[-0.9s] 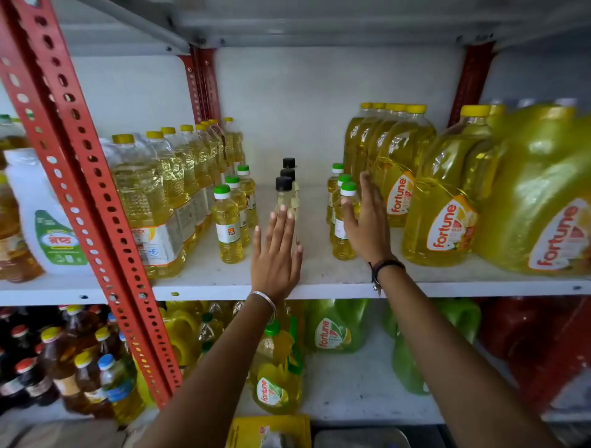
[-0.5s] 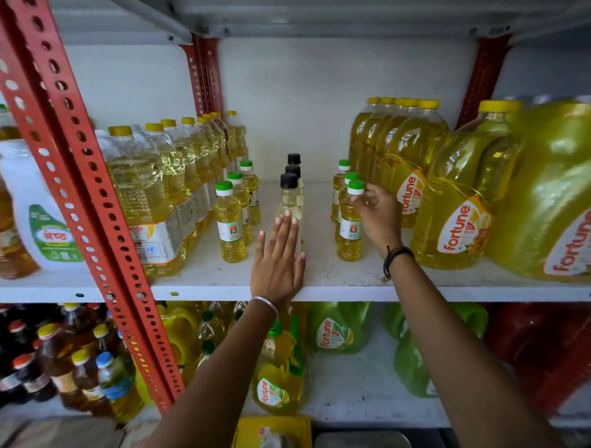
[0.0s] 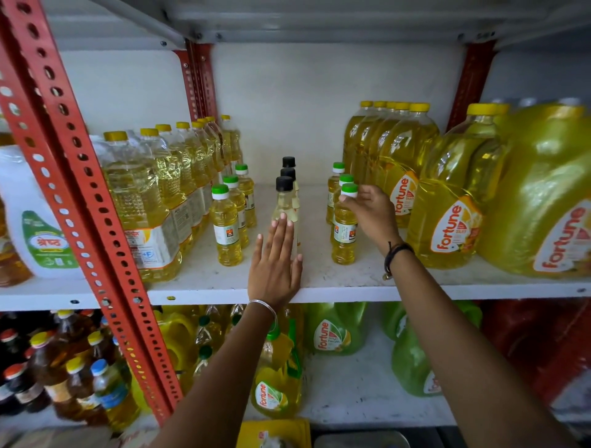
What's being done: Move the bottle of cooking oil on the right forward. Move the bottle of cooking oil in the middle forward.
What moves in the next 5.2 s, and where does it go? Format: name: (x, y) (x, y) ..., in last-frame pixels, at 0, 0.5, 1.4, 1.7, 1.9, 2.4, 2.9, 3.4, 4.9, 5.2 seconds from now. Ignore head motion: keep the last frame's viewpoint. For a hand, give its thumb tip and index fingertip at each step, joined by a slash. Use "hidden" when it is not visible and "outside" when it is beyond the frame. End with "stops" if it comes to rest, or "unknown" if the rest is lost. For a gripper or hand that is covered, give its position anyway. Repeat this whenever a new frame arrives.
small green-capped oil bottle: (344, 226) (344, 227) (359, 244) (359, 244) (360, 244) (360, 244) (365, 239) stops
small black-capped oil bottle: (284, 207) (284, 207) (284, 207) (284, 207) (284, 207) (284, 207) (284, 207) (284, 225) (283, 239) (285, 242)
left hand: (298, 252)/(285, 220) (298, 252)/(286, 220) (298, 252)/(285, 221) (298, 252)/(284, 221) (298, 252)/(285, 221) (298, 252)/(285, 222) (242, 250)/(229, 220) (240, 256)/(226, 223) stops
right hand: (340, 197)/(350, 191) (341, 201)/(349, 193) (358, 212)/(361, 202) (359, 211)/(363, 201) (359, 212)/(363, 202) (357, 214)/(362, 205) (295, 204)/(303, 193) (281, 204)/(289, 196) (283, 197)/(287, 187) (285, 199)/(289, 187)

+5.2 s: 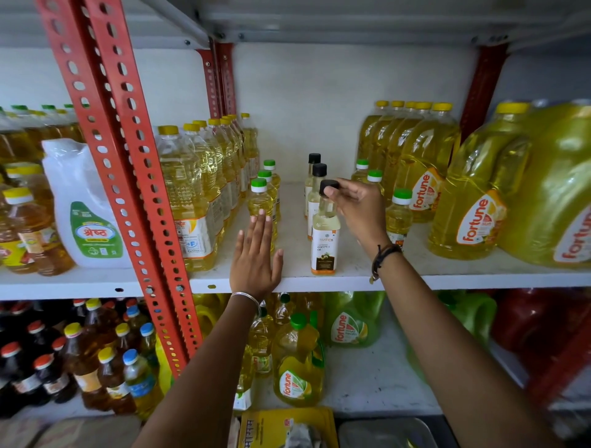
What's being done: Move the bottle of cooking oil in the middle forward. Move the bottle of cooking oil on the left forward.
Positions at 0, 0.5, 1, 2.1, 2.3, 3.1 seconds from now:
small green-capped oil bottle: (260, 205) (260, 205) (260, 205) (257, 223) (257, 224) (259, 232)
left hand: (278, 247)/(265, 216) (275, 246)/(265, 216) (234, 248)/(222, 215) stops
right hand: (327, 191)/(329, 180) (332, 187)/(347, 175) (259, 196)/(272, 184) (250, 197)/(261, 196) (251, 195)/(256, 194) (256, 205)/(260, 200)

